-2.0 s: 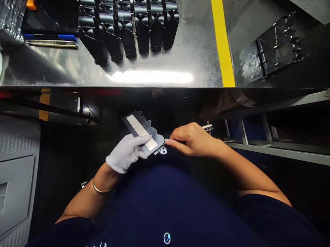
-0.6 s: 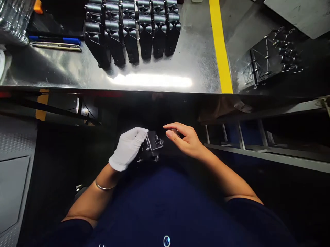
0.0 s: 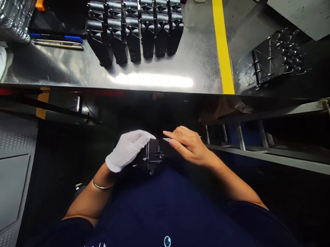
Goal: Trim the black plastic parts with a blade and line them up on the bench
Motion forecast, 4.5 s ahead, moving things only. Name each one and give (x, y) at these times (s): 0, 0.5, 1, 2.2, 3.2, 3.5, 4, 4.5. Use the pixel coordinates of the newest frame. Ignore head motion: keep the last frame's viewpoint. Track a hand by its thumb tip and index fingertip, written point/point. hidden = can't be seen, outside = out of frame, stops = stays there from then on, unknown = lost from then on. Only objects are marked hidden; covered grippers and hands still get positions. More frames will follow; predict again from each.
slim metal trimming knife: (178, 141) (176, 149) (175, 149) (173, 145) (175, 148) (179, 147) stops
left hand: (150, 136)/(154, 140) (152, 139)/(151, 146) stops
right hand: (170, 142)/(160, 134) (168, 150)/(157, 141) (168, 149)/(157, 141) (165, 143)/(165, 150) (166, 148)/(164, 154) (170, 146)/(168, 154) (167, 149)/(167, 154) (163, 171)/(167, 158)

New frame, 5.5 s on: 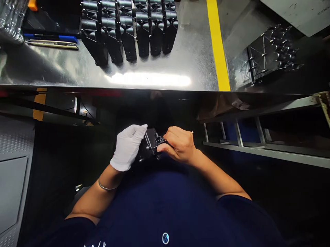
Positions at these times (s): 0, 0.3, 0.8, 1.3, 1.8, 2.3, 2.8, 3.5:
slim metal trimming knife: (176, 138) (176, 145) (177, 134) (179, 132) (176, 135) (177, 138) (180, 147) (174, 141)
left hand: (146, 126)/(143, 137) (146, 124)/(144, 136) (143, 119)/(146, 131) (148, 131)/(147, 129) (143, 123)/(145, 133) (141, 122)/(141, 135) (146, 127)/(143, 136) (146, 122)/(142, 135)
right hand: (155, 149)/(166, 146) (158, 154)/(168, 155) (162, 131)/(162, 134) (163, 133)/(164, 134) (160, 135)/(160, 137) (162, 139)/(161, 145) (169, 154)/(173, 160) (156, 162)/(159, 151)

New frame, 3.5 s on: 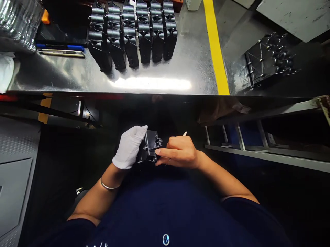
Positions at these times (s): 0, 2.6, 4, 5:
black plastic part: (150, 145) (182, 24) stops
black plastic part: hidden (285, 42) (149, 113) (150, 111)
slim metal trimming knife: (174, 144) hidden (176, 92) (185, 99)
left hand: (147, 126)/(143, 138) (142, 114)/(140, 113) (147, 113)/(149, 105) (147, 112)/(148, 105)
right hand: (156, 164)/(159, 154) (267, 46)/(268, 42) (162, 86)/(165, 92) (164, 98)/(166, 104)

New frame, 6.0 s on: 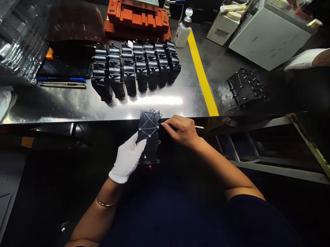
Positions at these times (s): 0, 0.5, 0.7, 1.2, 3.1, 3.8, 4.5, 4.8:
black plastic part: (148, 137) (149, 136) (149, 136) (154, 166) (122, 161) (109, 150) (104, 155) (106, 156)
slim metal trimming knife: (181, 126) (182, 129) (182, 133) (183, 145) (168, 155) (156, 160) (162, 160) (163, 163)
left hand: (148, 139)/(147, 130) (149, 139)/(148, 130) (149, 139)/(146, 130) (146, 174)/(152, 160) (135, 164)/(137, 163) (128, 144)/(118, 139) (116, 151)/(108, 143) (122, 152)/(108, 144)
right hand: (164, 125)/(165, 128) (164, 126)/(165, 130) (165, 128)/(165, 131) (166, 148)/(165, 142) (160, 157)/(158, 144) (153, 159)/(149, 157) (158, 161)/(155, 157) (159, 165)/(155, 161)

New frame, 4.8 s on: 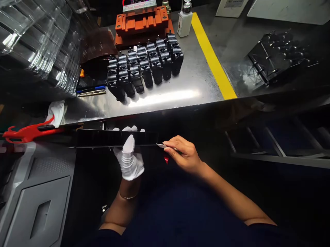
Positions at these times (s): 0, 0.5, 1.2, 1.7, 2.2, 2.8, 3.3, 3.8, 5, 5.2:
black plastic part: (118, 139) (141, 143) (152, 147) (150, 165) (150, 177) (155, 164) (155, 157) (158, 150) (156, 155) (156, 157)
slim metal trimming knife: (169, 148) (177, 140) (174, 145) (184, 131) (191, 131) (184, 139) (183, 138) (195, 143) (196, 147) (196, 147)
left hand: (130, 136)/(120, 130) (140, 136)/(143, 132) (153, 141)/(153, 137) (153, 158)/(161, 153) (154, 168)/(162, 166) (158, 158)/(162, 153) (161, 156)/(159, 147) (161, 161)/(149, 143) (155, 161)/(150, 150) (153, 164)/(150, 152)
right hand: (166, 149)/(161, 146) (171, 142)/(166, 139) (167, 146)/(162, 144) (178, 132)/(174, 131) (180, 147)/(175, 145) (171, 135)/(167, 136) (174, 137)/(171, 139) (172, 158)/(181, 149) (179, 149)/(184, 154) (178, 149)/(184, 154)

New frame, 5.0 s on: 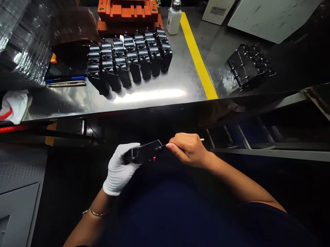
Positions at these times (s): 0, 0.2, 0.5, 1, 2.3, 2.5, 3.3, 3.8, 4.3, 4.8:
black plastic part: (144, 152) (144, 155) (153, 162) (147, 159) (146, 147) (137, 130) (135, 141) (139, 144) (141, 150) (140, 147)
slim metal trimming knife: (183, 143) (183, 143) (181, 148) (174, 143) (165, 146) (174, 129) (166, 135) (166, 137) (168, 134) (165, 142)
left hand: (143, 158)/(138, 147) (141, 162)/(138, 149) (142, 165)/(145, 158) (144, 161)/(145, 149) (141, 147)/(137, 133) (119, 136)/(105, 128) (133, 143)/(134, 132) (139, 144)/(141, 134) (139, 152)/(142, 144) (139, 149)/(143, 142)
right hand: (168, 146)/(172, 150) (166, 146)/(171, 150) (167, 156)/(177, 160) (161, 173)/(167, 153) (154, 154)/(157, 149) (159, 132)/(158, 133) (163, 132)/(156, 130) (160, 139)/(160, 140) (164, 132)/(165, 135) (159, 141)/(159, 143)

